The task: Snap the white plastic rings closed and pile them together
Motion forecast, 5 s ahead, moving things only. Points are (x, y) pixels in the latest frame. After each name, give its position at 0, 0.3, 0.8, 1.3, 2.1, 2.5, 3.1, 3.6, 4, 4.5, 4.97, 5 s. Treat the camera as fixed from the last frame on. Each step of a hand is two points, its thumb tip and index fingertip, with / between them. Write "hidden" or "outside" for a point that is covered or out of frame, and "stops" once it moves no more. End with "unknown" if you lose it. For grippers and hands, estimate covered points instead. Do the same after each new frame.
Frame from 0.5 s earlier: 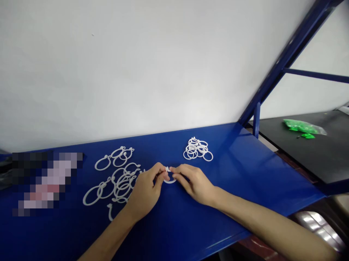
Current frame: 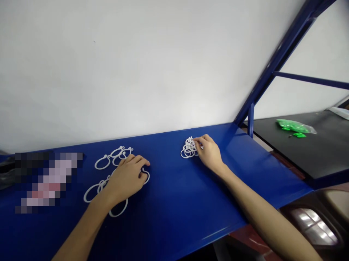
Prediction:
white plastic ring: (143, 177) (145, 175) (168, 178) (169, 173) (204, 139) (205, 144) hidden hidden hidden hidden hidden hidden
white plastic ring: hidden hidden hidden hidden hidden (137, 166) (153, 174) (165, 172) (166, 172) (166, 173) (203, 145) (203, 145)
left hand: (143, 171)/(150, 166) (146, 167)/(147, 170) (167, 170)/(167, 171) (166, 167)/(168, 171) (136, 166)/(140, 161) (143, 159)/(144, 159) (157, 162)/(153, 165) (165, 167)/(161, 160) (165, 168)/(164, 162) (165, 171)/(167, 162) (140, 171)/(148, 160) (138, 171)/(145, 160)
right hand: (195, 142)/(192, 141) (197, 141)/(196, 139) (169, 174)/(167, 168) (172, 171)/(172, 173) (206, 136)/(205, 135) (206, 140)/(205, 142) (193, 141)/(192, 141) (171, 172)/(168, 165) (172, 173)/(168, 174) (172, 175)/(167, 178) (197, 143)/(196, 143) (199, 143)/(197, 143)

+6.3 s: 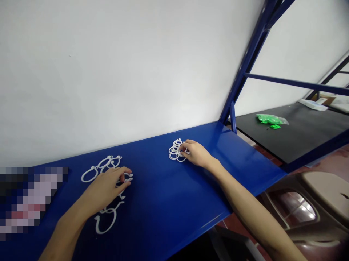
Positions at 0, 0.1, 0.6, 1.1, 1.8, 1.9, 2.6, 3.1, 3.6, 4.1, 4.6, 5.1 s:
white plastic ring: (126, 178) (126, 177) (135, 167) (154, 176) (157, 176) (160, 173) (189, 156) stops
white plastic ring: hidden hidden hidden (117, 179) (117, 179) (117, 179) (117, 179) (128, 166) (152, 173) (154, 178) (193, 144) hidden
left hand: (131, 180)/(132, 175) (131, 178)/(133, 174) (133, 164)/(135, 158) (152, 172)/(152, 171) (154, 175)/(157, 176) (149, 174)/(153, 169) (124, 173)/(126, 167) (125, 164)/(124, 166) (152, 172)/(151, 171) (154, 177)/(156, 181) (118, 185)/(128, 176) (127, 170)/(128, 168)
right hand: (182, 153)/(180, 152) (182, 153)/(179, 152) (172, 156)/(169, 153) (160, 173)/(159, 173) (161, 178)/(159, 180) (164, 169)/(162, 170) (189, 151)/(187, 152) (185, 144)/(183, 144) (160, 173)/(157, 171) (161, 181)/(157, 182) (195, 140)/(193, 141) (192, 141)/(190, 141)

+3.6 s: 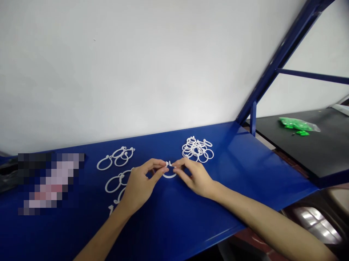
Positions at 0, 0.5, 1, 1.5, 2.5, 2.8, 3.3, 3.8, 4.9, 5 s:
white plastic ring: (170, 170) (171, 175) (209, 143) hidden hidden hidden hidden hidden hidden hidden
white plastic ring: (137, 184) (137, 184) (137, 184) (137, 184) (166, 185) (167, 177) (166, 173) (170, 176) hidden hidden
white plastic ring: hidden hidden hidden (140, 171) hidden hidden hidden (135, 173) (154, 166) (159, 167)
white plastic ring: hidden hidden hidden hidden hidden hidden (126, 183) (126, 183) (146, 171) (151, 173)
left hand: (167, 168)/(165, 166) (168, 174)/(169, 177) (130, 176)/(140, 169) (140, 163)/(141, 161) (139, 167)/(149, 162) (161, 169)/(162, 170) (165, 168)/(164, 168) (168, 174)/(171, 177) (150, 163)/(150, 164) (156, 164)/(155, 165)
right hand: (175, 170)/(172, 168) (175, 178)/(171, 179) (211, 139)/(208, 139) (207, 140)/(205, 139) (164, 199)/(167, 191) (166, 189)/(169, 184) (172, 172)/(171, 170) (176, 176)/(172, 179) (182, 160)/(180, 156) (173, 172)/(173, 162)

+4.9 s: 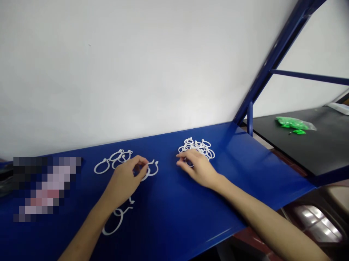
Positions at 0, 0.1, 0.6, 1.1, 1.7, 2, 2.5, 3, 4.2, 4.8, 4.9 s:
white plastic ring: (152, 169) (157, 169) (165, 174) (168, 173) (171, 181) (170, 175) (167, 178) (190, 150) hidden hidden hidden
white plastic ring: (143, 174) (148, 175) (162, 177) (156, 176) (156, 175) (148, 173) (148, 173) (148, 173) (165, 175) (166, 179) (167, 178)
left hand: (148, 165)/(148, 166) (153, 167)/(152, 167) (167, 174)/(163, 176) (162, 176)/(163, 168) (158, 178)/(164, 168) (160, 175)/(162, 170) (160, 175)/(164, 183) (151, 168)/(154, 162) (163, 170)/(160, 168) (164, 173)/(164, 176) (165, 173)/(165, 175)
right hand: (179, 162)/(178, 157) (171, 174)/(170, 164) (172, 173)/(172, 169) (173, 171)/(170, 171) (174, 175)/(168, 175) (174, 170)/(170, 169) (172, 180)/(170, 185) (189, 152)/(185, 152) (170, 175)/(169, 171) (173, 179)/(170, 182) (173, 180)/(171, 184)

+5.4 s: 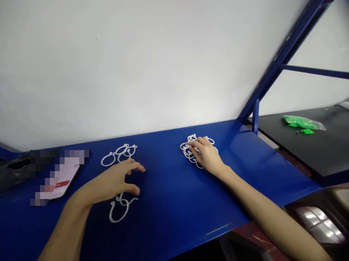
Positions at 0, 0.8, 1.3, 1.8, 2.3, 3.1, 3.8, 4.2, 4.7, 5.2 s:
white plastic ring: (127, 196) (143, 181) (171, 168) (170, 174) (196, 145) hidden hidden hidden hidden hidden
white plastic ring: (119, 211) (119, 211) (119, 211) (119, 211) (119, 211) (129, 201) (178, 164) (175, 168) (195, 148) hidden
white plastic ring: (124, 157) (124, 157) (124, 157) (124, 157) (124, 157) (124, 157) (124, 157) (124, 157) (124, 157) (134, 158)
white plastic ring: (130, 152) (130, 152) (130, 152) (130, 152) (130, 152) (130, 152) (130, 152) (130, 152) (130, 152) (138, 154)
left hand: (140, 188)/(145, 172) (145, 173)/(146, 176) (168, 166)/(164, 170) (167, 169)/(165, 177) (157, 165)/(159, 163) (127, 189)/(127, 188) (173, 165)/(172, 164) (171, 166)/(172, 173) (158, 156)/(160, 153) (141, 157)/(142, 151)
right hand: (190, 148)/(187, 146) (185, 154)/(180, 152) (175, 169)/(175, 169) (176, 174)/(174, 178) (192, 142)/(190, 142) (184, 154)/(181, 153) (180, 162)/(176, 159) (178, 168)/(177, 173) (191, 145)/(190, 145) (193, 143)/(191, 141)

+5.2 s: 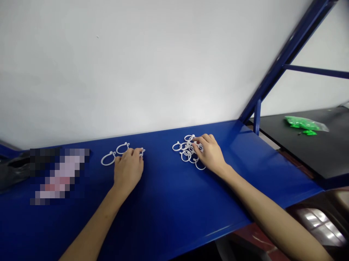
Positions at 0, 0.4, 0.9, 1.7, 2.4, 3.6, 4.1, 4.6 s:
white plastic ring: (135, 157) (153, 164) (157, 169) (170, 170) (174, 174) (174, 169) (204, 140) (201, 148)
white plastic ring: (139, 154) (155, 160) (158, 164) (159, 164) (159, 164) (159, 164) (159, 164) (155, 164)
left hand: (142, 156)/(143, 151) (150, 158)/(156, 152) (156, 160)/(156, 162) (171, 165)/(171, 167) (171, 172)/(172, 179) (157, 162)/(162, 157) (167, 165)/(163, 159) (158, 160)/(158, 160)
right hand: (193, 144)/(192, 141) (184, 158)/(180, 155) (178, 171)/(174, 168) (178, 170)/(175, 171) (177, 177)/(173, 173) (175, 175)/(174, 175) (201, 136)/(198, 136) (197, 146)/(195, 148)

